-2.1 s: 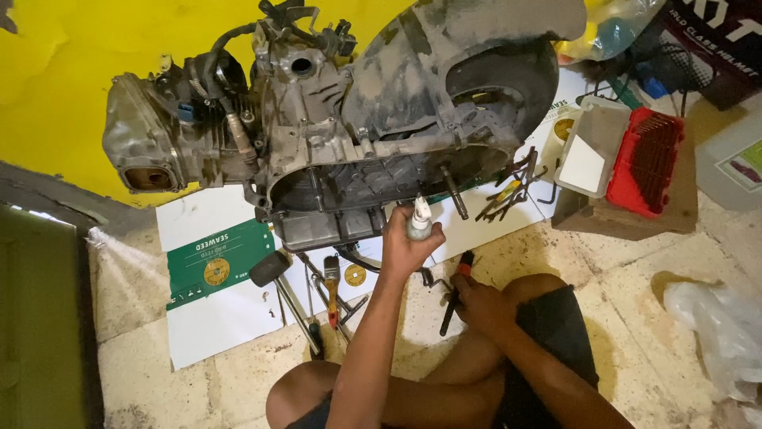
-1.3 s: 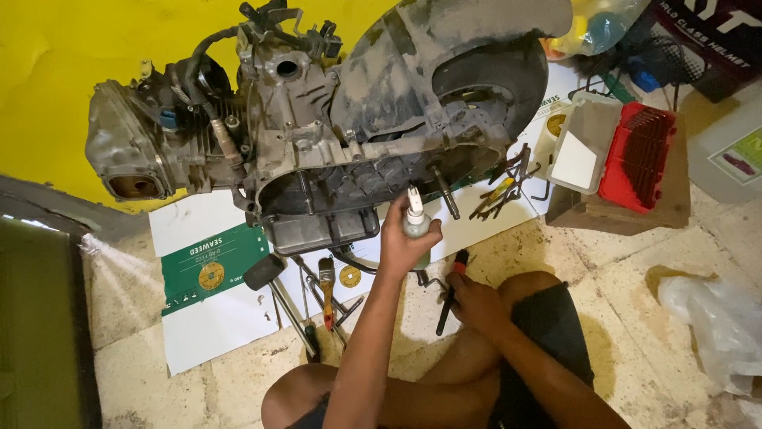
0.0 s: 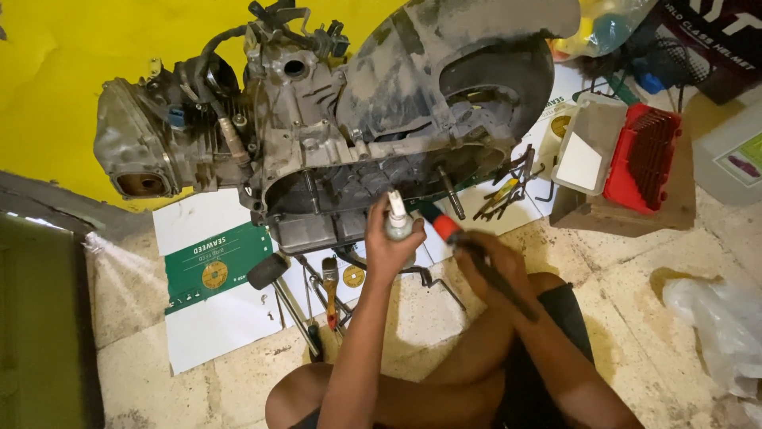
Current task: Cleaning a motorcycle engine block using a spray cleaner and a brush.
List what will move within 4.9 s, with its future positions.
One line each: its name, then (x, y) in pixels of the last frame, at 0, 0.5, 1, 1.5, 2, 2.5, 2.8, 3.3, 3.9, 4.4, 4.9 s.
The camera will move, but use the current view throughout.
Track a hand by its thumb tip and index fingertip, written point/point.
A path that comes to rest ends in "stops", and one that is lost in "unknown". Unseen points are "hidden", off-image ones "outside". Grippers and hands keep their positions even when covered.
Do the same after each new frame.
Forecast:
translucent spray bottle: (398, 229) (379, 260) (377, 274) (378, 276) (382, 274) (382, 274) (384, 274) (399, 254) (411, 228) stops
white trigger spray head with dip tube: (395, 204) (373, 241) (372, 258) (373, 259) (377, 259) (379, 259) (380, 258) (396, 237) (409, 204) stops
black brush with red collar: (474, 255) (408, 222) (419, 207) (426, 205) (420, 213) (439, 210) (444, 209) (451, 203) (459, 203) (451, 209) (452, 210)
left hand: (421, 225)/(393, 197) (398, 253)/(365, 220) (395, 268)/(365, 238) (396, 269)/(365, 241) (400, 267)/(370, 239) (402, 267)/(371, 239) (404, 267)/(373, 238) (422, 250)/(387, 218) (435, 225)/(412, 204) (426, 221)/(405, 213) (427, 220)/(408, 202)
right hand: (455, 253)/(460, 234) (401, 217)/(401, 210) (412, 200)/(412, 188) (420, 201)/(421, 194) (414, 211)/(415, 202) (431, 209)/(431, 197) (437, 206)/(444, 198) (441, 201)/(447, 193) (447, 203)/(453, 194) (443, 210)/(443, 199) (441, 212)/(444, 200)

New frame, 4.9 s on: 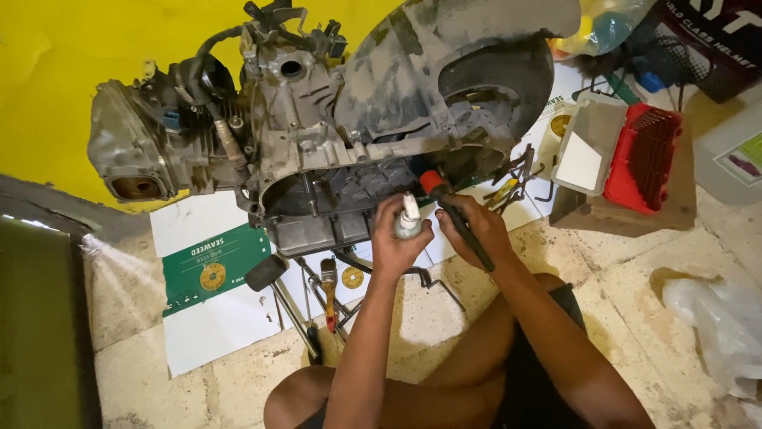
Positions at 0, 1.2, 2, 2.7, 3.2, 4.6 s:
translucent spray bottle: (407, 226) (400, 238) (402, 240) (408, 236) (407, 238) (406, 243)
white trigger spray head with dip tube: (410, 206) (392, 218) (397, 222) (402, 214) (402, 222) (404, 224)
black brush with red collar: (454, 214) (415, 280) stops
left hand: (427, 222)/(408, 204) (427, 238)/(382, 190) (434, 237)/(404, 207) (428, 233)/(393, 195) (425, 236)/(376, 197) (429, 246)/(407, 229)
right hand: (441, 214)/(445, 202) (418, 223)/(410, 214) (414, 231)/(417, 203) (399, 235)/(411, 213) (400, 245)/(410, 223) (398, 240)/(404, 200)

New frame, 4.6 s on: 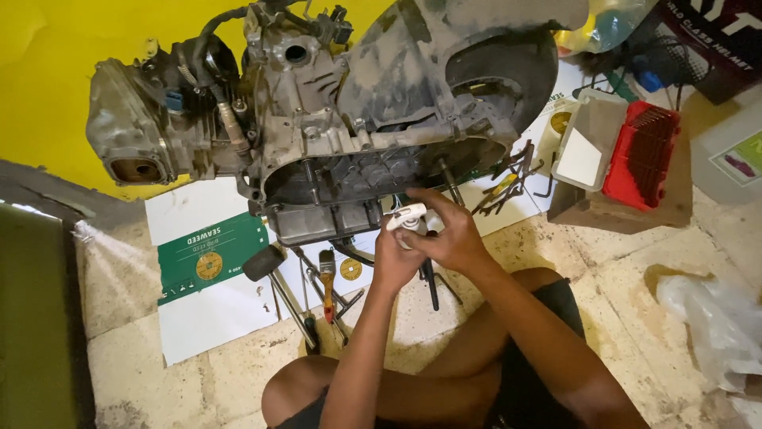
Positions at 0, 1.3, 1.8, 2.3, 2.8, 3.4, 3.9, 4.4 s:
translucent spray bottle: (407, 237) (408, 241) (407, 241) (393, 257) (390, 262) (391, 265) stops
white trigger spray head with dip tube: (407, 217) (483, 147) (470, 188) (442, 193) (405, 238) (405, 256) (397, 258) (395, 260)
left hand: (430, 241)/(409, 223) (431, 247)/(406, 228) (430, 250)/(404, 232) (419, 262)/(394, 246) (414, 269)/(391, 250) (418, 275)/(394, 251) stops
right hand: (401, 233)/(408, 193) (476, 175)/(503, 126) (460, 217)/(482, 153) (424, 209)/(456, 186) (406, 243)/(408, 232) (407, 256)/(402, 252) (402, 258)/(397, 255) (400, 261)/(396, 253)

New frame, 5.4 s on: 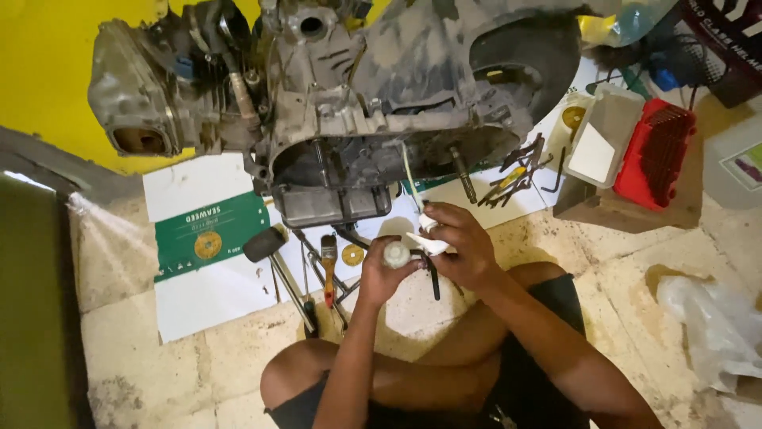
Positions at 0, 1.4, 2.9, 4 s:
white trigger spray head with dip tube: (427, 238) (412, 269) (452, 238) (484, 160)
right hand: (425, 242)/(426, 231) (412, 282)/(404, 272) (435, 245)/(451, 238) (462, 174)/(467, 167)

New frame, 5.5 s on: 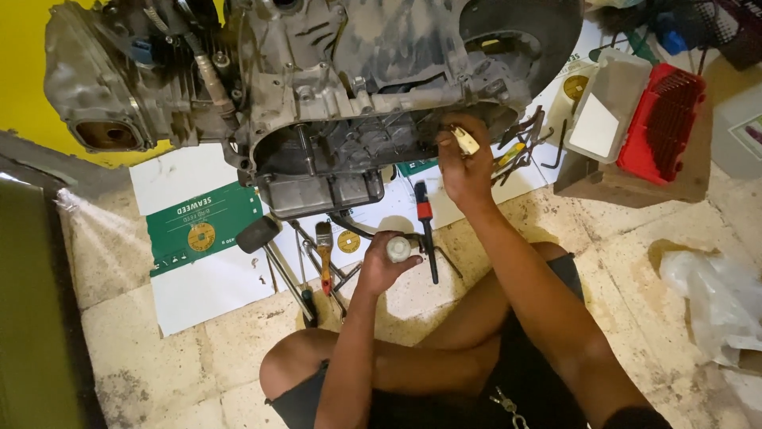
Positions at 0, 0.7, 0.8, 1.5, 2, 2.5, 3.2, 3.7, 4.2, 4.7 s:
translucent spray bottle: (398, 249) (398, 249) (399, 249) (402, 246) (405, 253) (409, 261) (401, 241) (408, 226) (407, 214) (401, 210)
white trigger spray head with dip tube: (464, 141) (464, 135) (467, 139) (452, 160) (383, 221) (376, 208) (402, 208) (412, 191) (411, 179) (403, 174)
left hand: (421, 261)/(400, 236) (423, 261)/(403, 236) (423, 261)/(403, 235) (427, 260)/(404, 235) (427, 261)/(409, 240) (419, 253)/(403, 236) (430, 246)/(410, 222) (430, 230)/(417, 211) (432, 217)/(416, 198) (415, 204)/(409, 195)
right hand: (450, 130)/(447, 123) (449, 131)/(452, 109) (451, 130)/(454, 115) (435, 160)/(438, 130) (360, 234)/(359, 204) (362, 221)/(350, 194) (388, 216)/(378, 198) (403, 213)/(397, 188) (396, 201)/(423, 157) (397, 200)/(419, 173)

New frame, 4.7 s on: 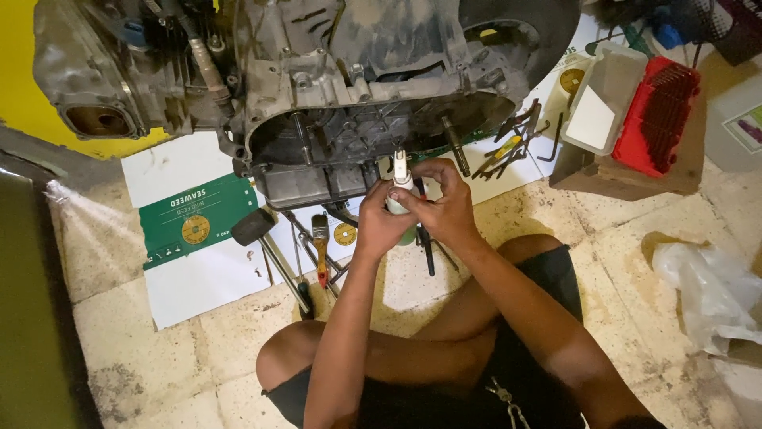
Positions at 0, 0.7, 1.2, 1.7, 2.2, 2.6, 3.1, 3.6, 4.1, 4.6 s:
translucent spray bottle: (399, 205) (401, 206) (400, 204) (404, 205) (401, 213) (401, 211) (402, 210) (409, 219) (412, 215) (416, 211)
white trigger spray head with dip tube: (401, 168) (398, 176) (402, 174) (405, 177) (405, 184) (403, 179) (404, 182) (417, 194) (422, 192) (415, 190)
left hand: (413, 199)/(407, 190) (408, 202)/(405, 190) (415, 199)/(407, 187) (421, 203)/(387, 175) (426, 217)/(381, 176) (423, 211)/(375, 166) (422, 211)/(372, 163) (430, 230)/(378, 171) (430, 226)/(376, 172) (428, 223)/(374, 174)
right hand: (394, 195)/(418, 167) (390, 202)/(408, 183) (399, 199)/(404, 178) (384, 204)/(407, 177) (409, 205)/(404, 191) (388, 206)/(409, 177) (399, 209)/(399, 173) (406, 214)/(410, 198) (406, 213)/(426, 198) (400, 219)/(413, 176)

